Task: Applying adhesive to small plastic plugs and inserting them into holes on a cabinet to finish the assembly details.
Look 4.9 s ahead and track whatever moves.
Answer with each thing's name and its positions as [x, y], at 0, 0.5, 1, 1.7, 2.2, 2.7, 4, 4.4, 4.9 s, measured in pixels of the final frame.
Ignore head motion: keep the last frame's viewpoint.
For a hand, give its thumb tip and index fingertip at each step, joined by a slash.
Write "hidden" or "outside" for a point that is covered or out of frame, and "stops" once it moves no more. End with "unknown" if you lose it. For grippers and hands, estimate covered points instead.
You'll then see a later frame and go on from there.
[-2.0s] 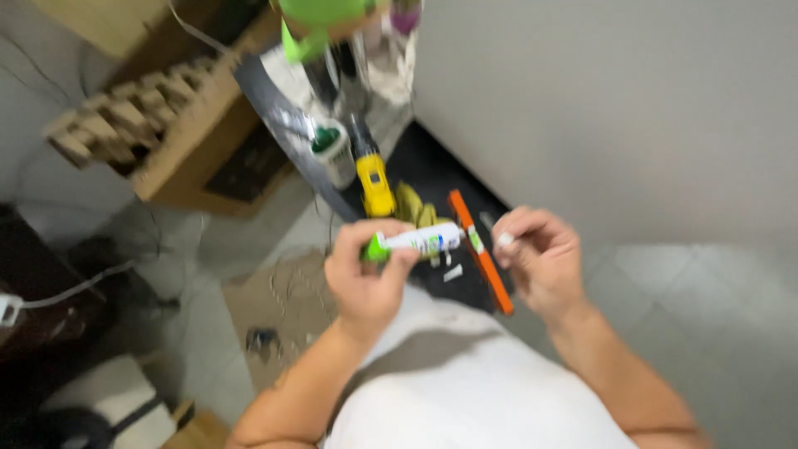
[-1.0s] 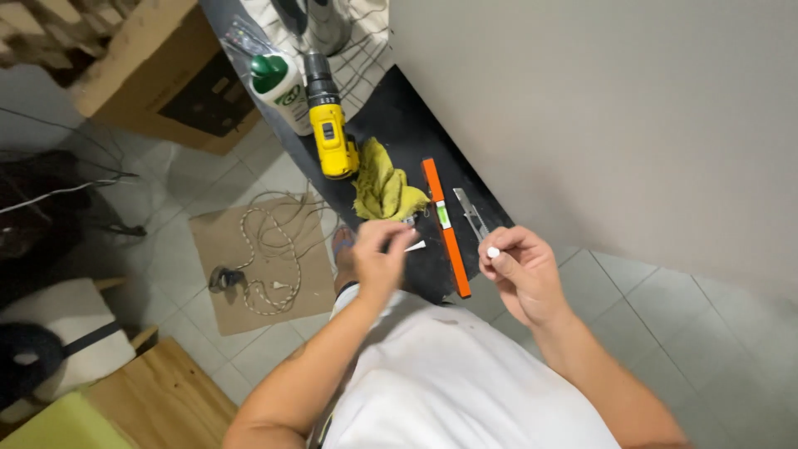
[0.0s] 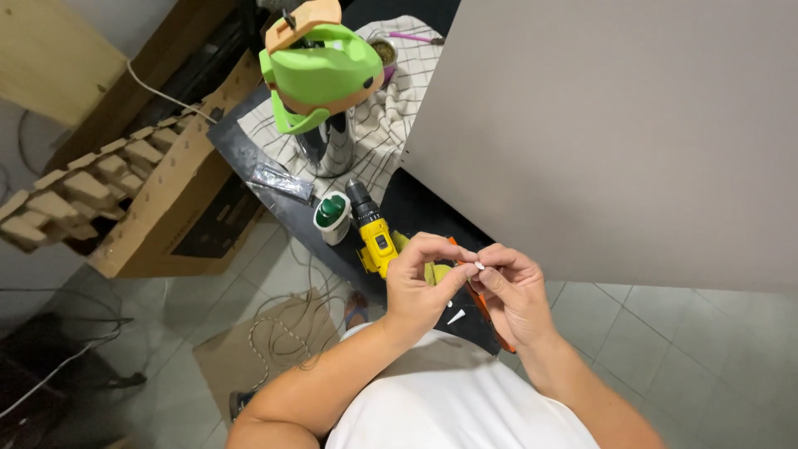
small white plastic plug: [480, 266] [495, 259] [506, 265] [514, 261] [511, 259] [501, 240] outside outside outside
left hand: [477, 266]/[462, 253] [494, 263]/[472, 247] [509, 270]/[480, 245] [517, 269]/[490, 242] [516, 266]/[493, 236] [500, 243]/[469, 215] outside outside outside
right hand: [480, 269]/[483, 264] [497, 262]/[503, 255] [499, 269]/[509, 268] [509, 266]/[517, 266] [509, 262]/[520, 261] [509, 261]/[529, 252] [509, 260]/[528, 245] stops

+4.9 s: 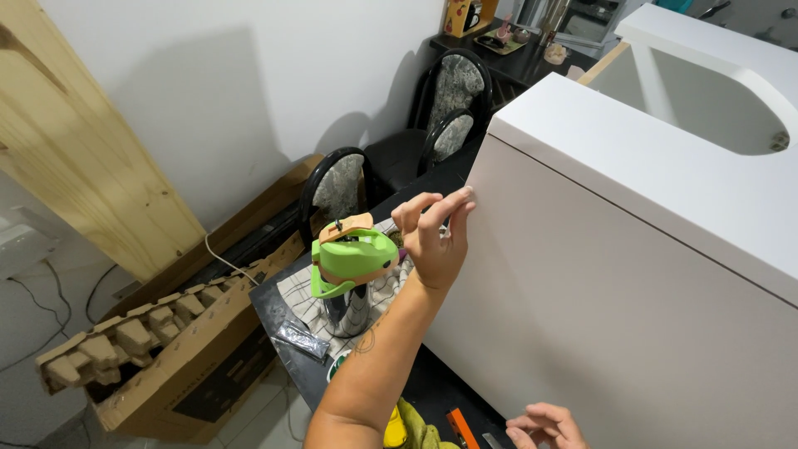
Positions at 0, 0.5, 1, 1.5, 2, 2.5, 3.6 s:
left hand: [467, 197]/[458, 198] [464, 200]/[458, 201] [455, 203]/[451, 205] [454, 211]/[456, 199] [452, 216]/[450, 209] [446, 205]/[439, 196] [445, 206]/[449, 197]

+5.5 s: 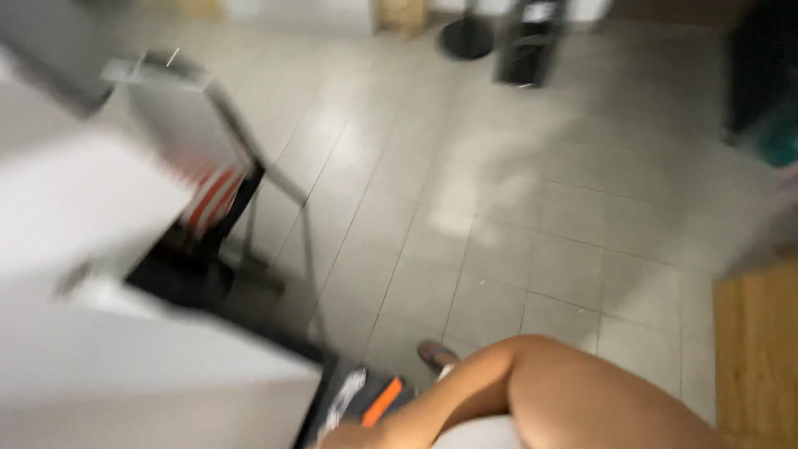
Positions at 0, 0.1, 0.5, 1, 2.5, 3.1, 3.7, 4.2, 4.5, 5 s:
small white plastic plug: hidden hidden hidden hidden hidden [411, 291] [411, 289] [404, 280] [406, 280] [420, 266]

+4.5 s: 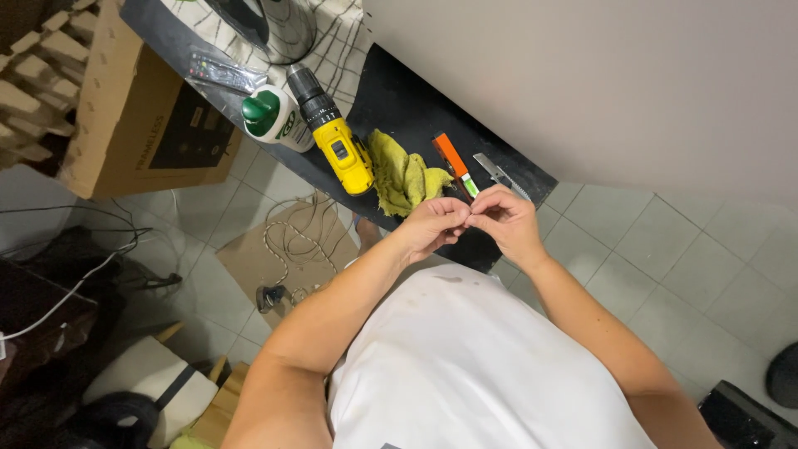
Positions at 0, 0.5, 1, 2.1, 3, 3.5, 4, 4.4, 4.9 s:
white and green adhesive tube: hidden [426, 210] [422, 206] [431, 181] [467, 222] [504, 247] [514, 255] stops
small white plastic plug: [470, 211] [492, 209] [500, 195] hidden [530, 216] [515, 233] [519, 232] [519, 230] [513, 225]
left hand: [469, 210]/[468, 215] [418, 232]/[409, 210] [414, 227]/[410, 213] [430, 210]/[427, 182] [449, 225]/[443, 197] [489, 255]/[484, 230] [506, 266]/[495, 238] [507, 260]/[495, 234] [505, 259]/[494, 233]
right hand: [466, 217]/[473, 208] [489, 207]/[494, 203] [499, 194]/[500, 187] [456, 213]/[452, 209] [525, 223]/[529, 209] [511, 240]/[516, 224] [515, 235]/[518, 222] [515, 235]/[517, 223] [511, 229]/[514, 217]

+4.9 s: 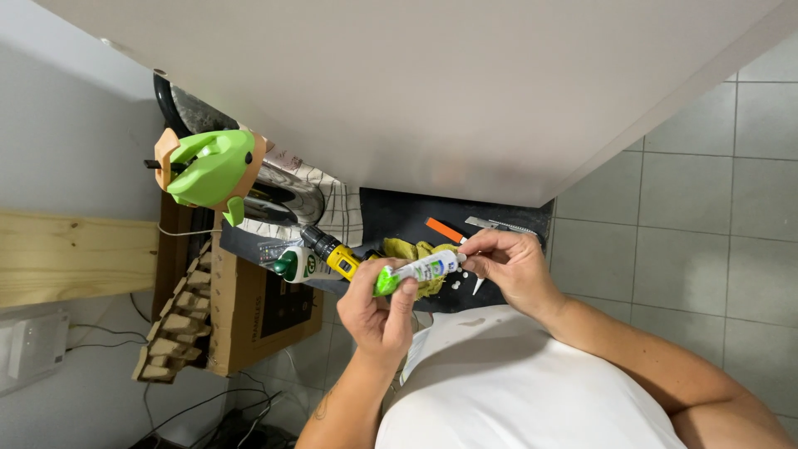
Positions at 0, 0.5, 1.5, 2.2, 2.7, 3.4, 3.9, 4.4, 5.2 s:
white and green adhesive tube: [420, 271] [397, 275] hidden [367, 297] stops
small white plastic plug: [461, 257] [473, 251] [432, 266] [418, 270] [404, 254] [153, 81] [165, 75] [145, 85] [155, 82]
left hand: [410, 278]/[402, 266] [381, 283]/[374, 283] [419, 273]/[414, 263] [421, 269]/[427, 260] [399, 255]/[403, 249] [173, 78]/[155, 81] [186, 73]/[161, 76] [175, 92]/[143, 82] [184, 108]/[165, 83]
right hand: [459, 260]/[460, 251] [472, 257]/[471, 243] [433, 269]/[433, 261] [417, 274]/[415, 262] [426, 264]/[423, 242] [458, 244]/[457, 223] [451, 246]/[450, 231] [464, 240]/[465, 223] [464, 239]/[464, 223]

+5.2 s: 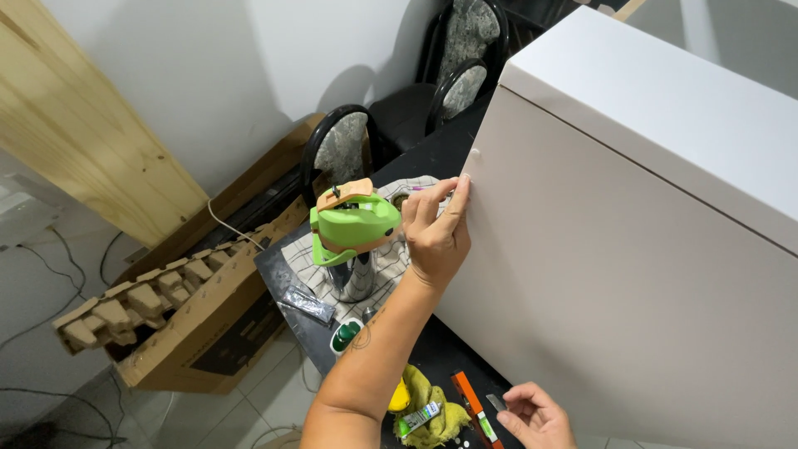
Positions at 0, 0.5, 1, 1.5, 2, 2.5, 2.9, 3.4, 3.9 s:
left hand: [453, 196]/[467, 180] [455, 202]/[468, 185] [467, 200]/[461, 181] [466, 190]/[451, 164] [470, 153]/[446, 146] [471, 153]/[440, 152] [471, 153]/[438, 155] [475, 151]/[456, 153] [445, 189]/[457, 163]

